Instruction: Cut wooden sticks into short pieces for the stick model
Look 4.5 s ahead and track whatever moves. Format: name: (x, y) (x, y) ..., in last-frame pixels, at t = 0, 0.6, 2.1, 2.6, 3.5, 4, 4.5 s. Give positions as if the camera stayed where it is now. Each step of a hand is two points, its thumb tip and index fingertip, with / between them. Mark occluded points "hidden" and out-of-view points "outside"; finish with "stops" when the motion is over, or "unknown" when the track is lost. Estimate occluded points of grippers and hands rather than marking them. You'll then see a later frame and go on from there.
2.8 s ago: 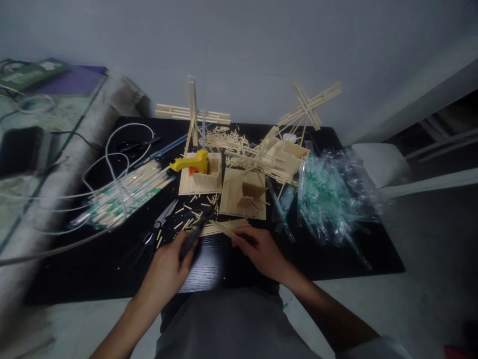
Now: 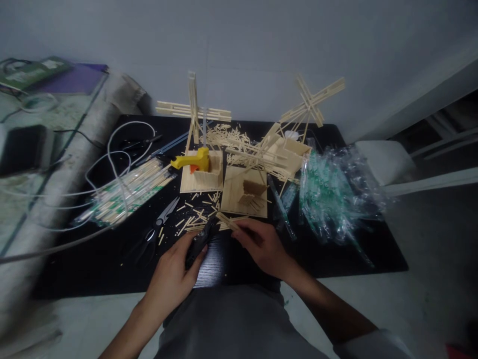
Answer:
black cutting pliers: (200, 241) (207, 242) (209, 244) (210, 243) (214, 246) (215, 244) (210, 241)
thin wooden stick: (232, 224) (231, 227) (228, 226) (228, 226) (235, 232) stops
left hand: (204, 248)/(204, 232) (209, 250)/(213, 223) (204, 254)/(214, 225) (202, 256)/(214, 228) (205, 256)/(216, 229) (208, 256)/(218, 227) (201, 251)/(212, 222)
right hand: (234, 232)/(228, 228) (235, 233)/(229, 239) (232, 232)/(232, 245) (232, 232)/(231, 245) (230, 243)/(237, 247) (222, 237)/(230, 242) (220, 239)/(238, 245)

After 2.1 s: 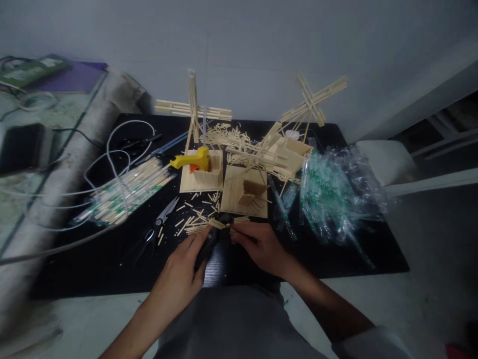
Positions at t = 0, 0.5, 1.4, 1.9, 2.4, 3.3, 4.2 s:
black cutting pliers: (208, 244) (210, 243) (213, 247) (214, 244) (209, 242) (200, 245) (211, 256)
flat wooden strip: (240, 233) (241, 233) (243, 238) (245, 238) (246, 237) (250, 241) (249, 241)
thin wooden stick: (228, 226) (228, 226) (235, 232) (238, 233) (237, 231) (239, 247) (239, 264)
left hand: (204, 255)/(213, 226) (202, 257)/(213, 228) (205, 256)/(215, 229) (207, 256)/(217, 228) (201, 252)/(212, 222) (204, 247)/(200, 248) (215, 256)/(204, 265)
right hand: (231, 232)/(231, 245) (232, 232)/(231, 246) (229, 243)/(237, 248) (222, 237)/(229, 242) (219, 239)/(238, 245) (237, 240)/(229, 236) (232, 264)/(222, 247)

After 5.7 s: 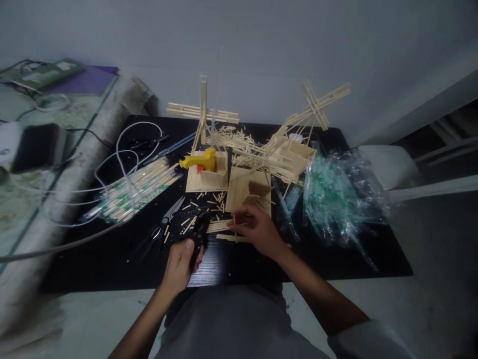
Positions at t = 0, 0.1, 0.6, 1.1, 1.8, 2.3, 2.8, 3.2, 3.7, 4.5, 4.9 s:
black cutting pliers: (199, 234) (200, 234) (205, 231) (198, 223) (200, 224) (202, 224) (188, 210) (214, 229) (217, 230) (193, 236) (192, 225)
thin wooden stick: (235, 229) (235, 228) (236, 237) (229, 246) (230, 247) (228, 245) (235, 240) (237, 242) (242, 245) (255, 225) (265, 199)
left hand: (190, 239)/(199, 263) (191, 237)/(200, 261) (203, 238)/(203, 258) (218, 238)/(216, 237) (217, 237)/(215, 240) (218, 236)/(215, 239) (205, 222)/(201, 225) (213, 240)/(213, 228) (202, 242)/(205, 221) (206, 237)/(203, 236) (207, 236)/(208, 243)
right hand: (227, 227)/(233, 218) (228, 227)/(231, 217) (228, 234)/(229, 225) (220, 247)/(224, 242) (221, 247)/(223, 243) (220, 244)/(219, 240) (228, 236)/(230, 231) (230, 236)/(230, 229) (231, 237)/(234, 232) (247, 224)/(245, 218) (274, 195)/(276, 194)

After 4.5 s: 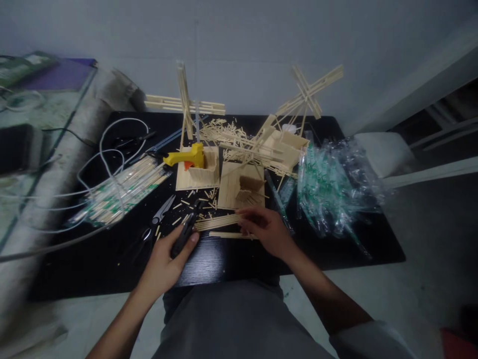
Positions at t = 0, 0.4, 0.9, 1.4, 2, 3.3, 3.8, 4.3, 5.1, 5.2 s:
black cutting pliers: (184, 235) (183, 225) (178, 224) (179, 225) (178, 225) stops
thin wooden stick: (246, 221) (257, 193) (253, 195) (251, 198) hidden hidden hidden hidden hidden hidden
right hand: (238, 221)/(237, 214) (266, 189)/(268, 188) (259, 196)/(261, 197) (246, 213)/(244, 217) (235, 226)/(228, 229) (235, 223)/(230, 228) (235, 224)/(231, 229) (239, 224)/(234, 227) (247, 222)/(245, 227) (248, 221)/(246, 227)

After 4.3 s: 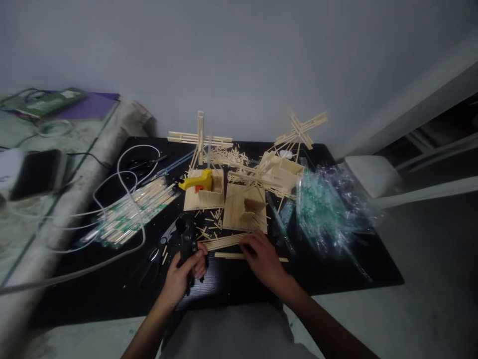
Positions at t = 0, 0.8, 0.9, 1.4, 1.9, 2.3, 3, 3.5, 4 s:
black cutting pliers: (186, 242) (185, 241) (185, 242) (184, 248) (191, 252) (211, 245) (219, 249) stops
thin wooden stick: (226, 244) (229, 245) (230, 245) (240, 231) (266, 256) (254, 257) stops
left hand: (202, 251)/(205, 255) (202, 251)/(204, 254) (202, 252)/(204, 255) (199, 255)/(203, 259) (205, 255)/(206, 256) (217, 260)/(214, 255) (217, 259)/(215, 257) (210, 261)/(210, 260) (208, 263)/(210, 260)
right hand: (244, 244)/(239, 248) (251, 242)/(249, 248) (252, 241)/(250, 247) (275, 224)/(277, 222) (252, 229)/(249, 228) (235, 240)/(232, 240) (234, 238)/(234, 247) (236, 240)/(237, 249) (237, 240)/(240, 253)

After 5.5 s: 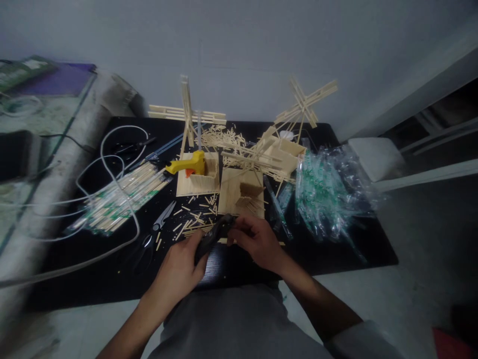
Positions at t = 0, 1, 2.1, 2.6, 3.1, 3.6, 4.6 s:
black cutting pliers: (212, 236) (212, 239) (200, 236) (195, 233) (150, 223) (113, 226) (90, 232)
thin wooden stick: (249, 242) (248, 247) (247, 251) (221, 250) (210, 236) (186, 239) (175, 235)
left hand: (204, 251)/(208, 244) (200, 256)/(207, 247) (211, 244)/(211, 251) (206, 245)/(211, 253) (180, 232)/(180, 228) (153, 225)/(151, 235) (141, 225)/(136, 234)
right hand: (226, 230)/(231, 239) (223, 229)/(228, 240) (225, 227)/(218, 226) (245, 216)/(253, 216) (238, 242)/(253, 243) (235, 243)/(234, 238) (233, 242)/(228, 241)

